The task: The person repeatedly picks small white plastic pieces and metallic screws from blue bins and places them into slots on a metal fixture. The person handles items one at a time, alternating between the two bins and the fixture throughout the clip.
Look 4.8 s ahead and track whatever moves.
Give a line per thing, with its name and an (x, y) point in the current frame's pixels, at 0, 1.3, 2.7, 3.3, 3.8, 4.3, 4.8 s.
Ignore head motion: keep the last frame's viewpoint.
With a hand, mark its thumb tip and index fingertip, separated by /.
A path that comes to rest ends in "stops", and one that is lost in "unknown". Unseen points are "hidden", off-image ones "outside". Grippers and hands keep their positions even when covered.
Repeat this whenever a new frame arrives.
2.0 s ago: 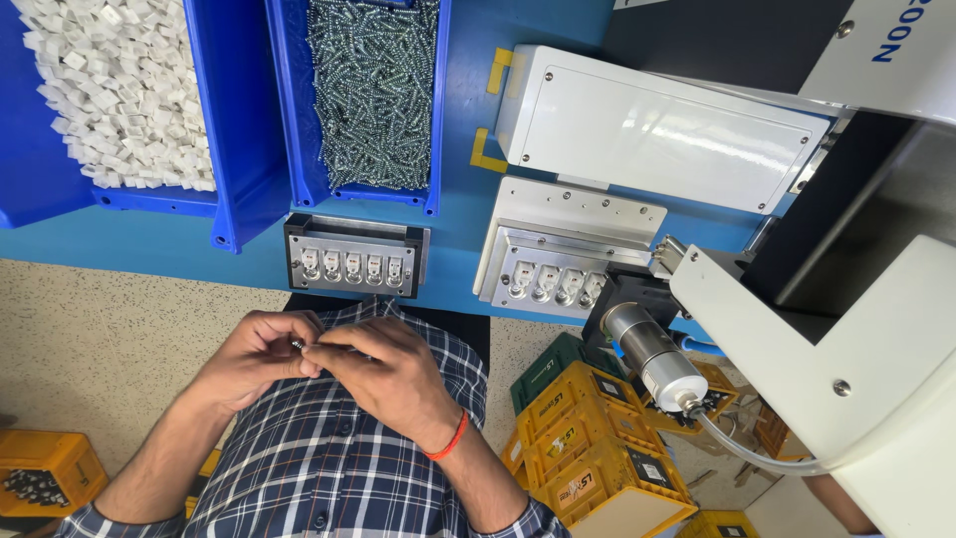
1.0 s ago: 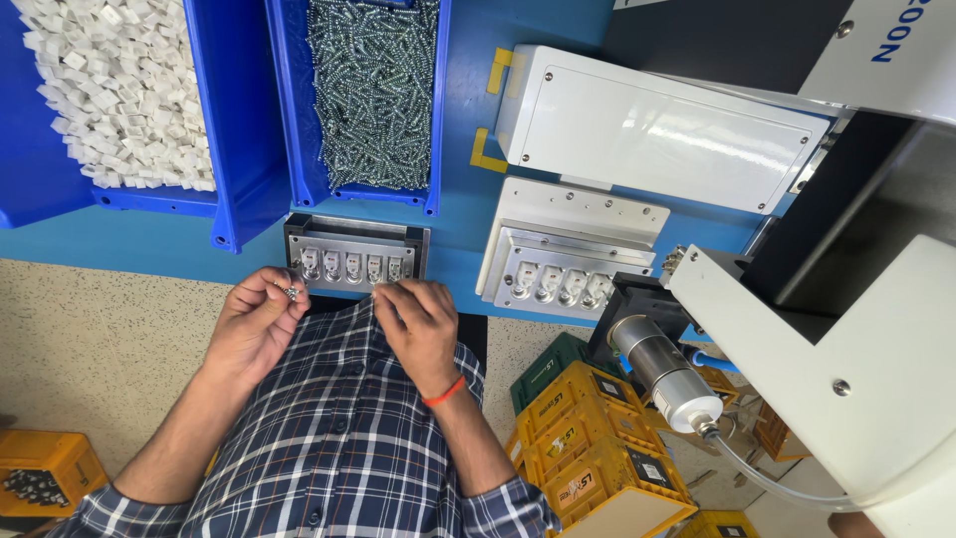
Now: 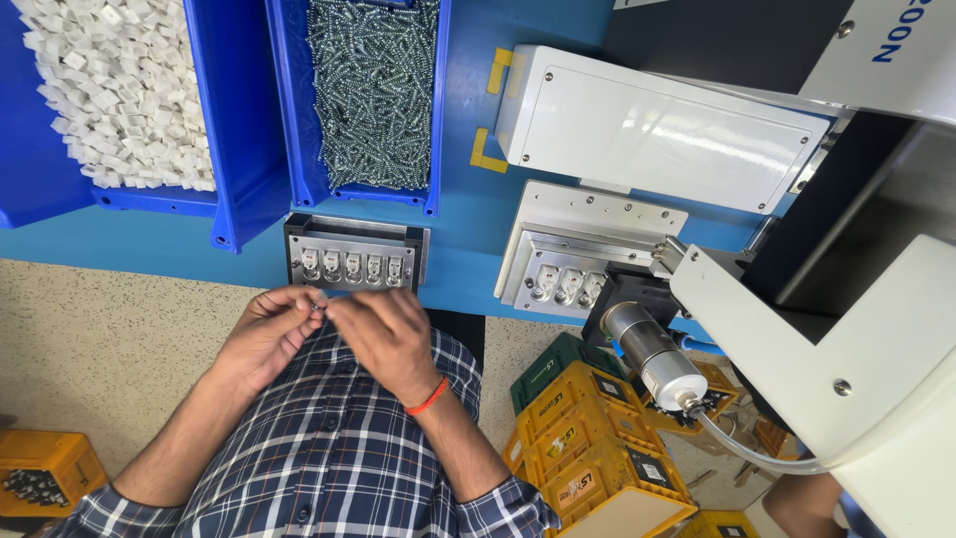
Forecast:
bunch of small metal screws: (317, 306) (266, 286) (282, 289) (292, 293) hidden hidden hidden
left hand: (304, 302)/(314, 294) (268, 291)/(269, 276) (279, 292)/(272, 275) (288, 297)/(282, 278) (252, 283)/(242, 270) (220, 203)/(191, 160) (107, 86)/(131, 99)
right hand: (331, 316)/(337, 303) (323, 301)/(328, 292) (334, 279)/(332, 268) (309, 301)/(304, 285) (311, 290)/(311, 279) (301, 287)/(299, 271) (329, 329)/(339, 313)

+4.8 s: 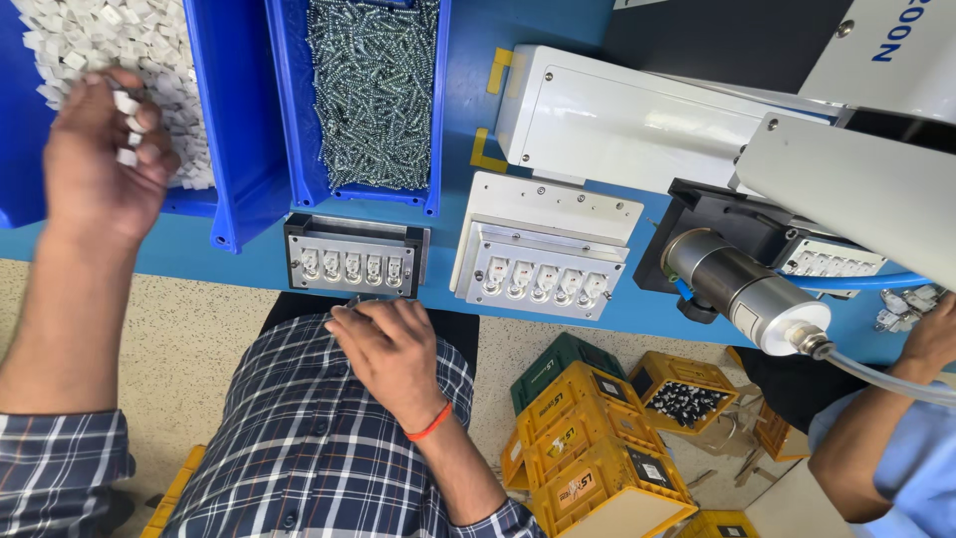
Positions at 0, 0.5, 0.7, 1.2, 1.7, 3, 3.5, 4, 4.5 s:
handful of small white plastic pieces: (128, 126) (131, 171) (130, 150) (228, 311) (261, 324) (284, 311) (300, 309) (300, 314) (288, 308)
left hand: (101, 85)/(126, 98) (109, 145)/(141, 167) (114, 117)/(155, 115) (222, 304)/(238, 304) (276, 316)/(289, 303) (288, 307)/(300, 301) (308, 308)/(320, 301) (325, 317)/(333, 309) (291, 300)/(312, 291)
right hand: (327, 330)/(337, 313) (286, 347)/(297, 316) (268, 350)/(277, 318) (258, 361)/(262, 334) (290, 345)/(286, 323) (394, 271)/(394, 263) (388, 273)/(390, 259) (340, 325)/(336, 308) (374, 276)/(375, 266)

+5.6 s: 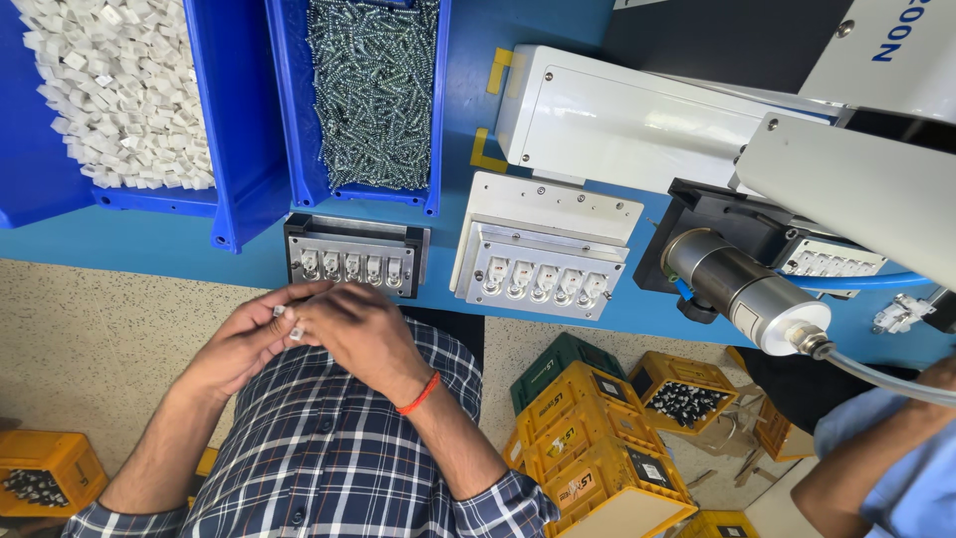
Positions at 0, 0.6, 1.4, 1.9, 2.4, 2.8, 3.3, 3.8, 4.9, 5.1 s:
handful of small white plastic pieces: (288, 321) (277, 305) (276, 304) (274, 310) (246, 301) (242, 304) (230, 305) hidden hidden hidden
left hand: (292, 311)/(318, 292) (272, 299)/(294, 283) (279, 301)/(302, 278) (275, 299)/(300, 272) (255, 305)/(268, 275) (246, 306)/(266, 273) (232, 308)/(265, 270) (150, 233)/(66, 154) (302, 278)/(299, 254) (302, 279)/(295, 257)
right hand: (304, 322)/(305, 311) (352, 269)/(350, 260) (343, 267)/(340, 259) (297, 305)/(293, 291) (330, 267)/(328, 260) (329, 258)/(329, 257) (257, 314)/(246, 295) (314, 272)/(311, 260) (325, 274)/(331, 252) (331, 287)/(336, 265)

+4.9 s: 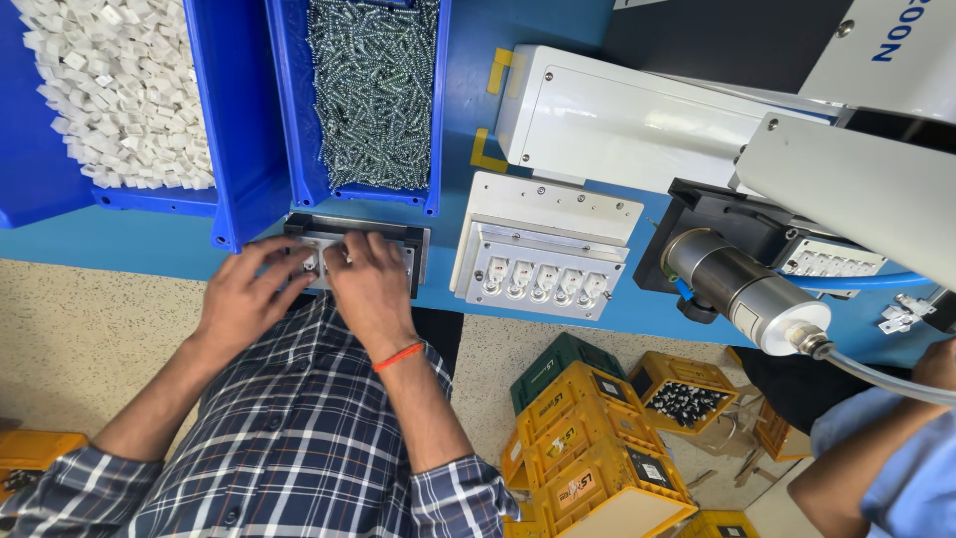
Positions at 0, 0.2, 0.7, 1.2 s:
white plastic switch housing: hidden hidden (356, 269) (272, 300)
left hand: (302, 279)/(299, 255) (302, 280)/(295, 258) (353, 280)/(345, 260) (253, 285)/(273, 297)
right hand: (325, 275)/(331, 253) (331, 288)/(336, 266) (375, 290)/(378, 269) (380, 285)/(387, 262)

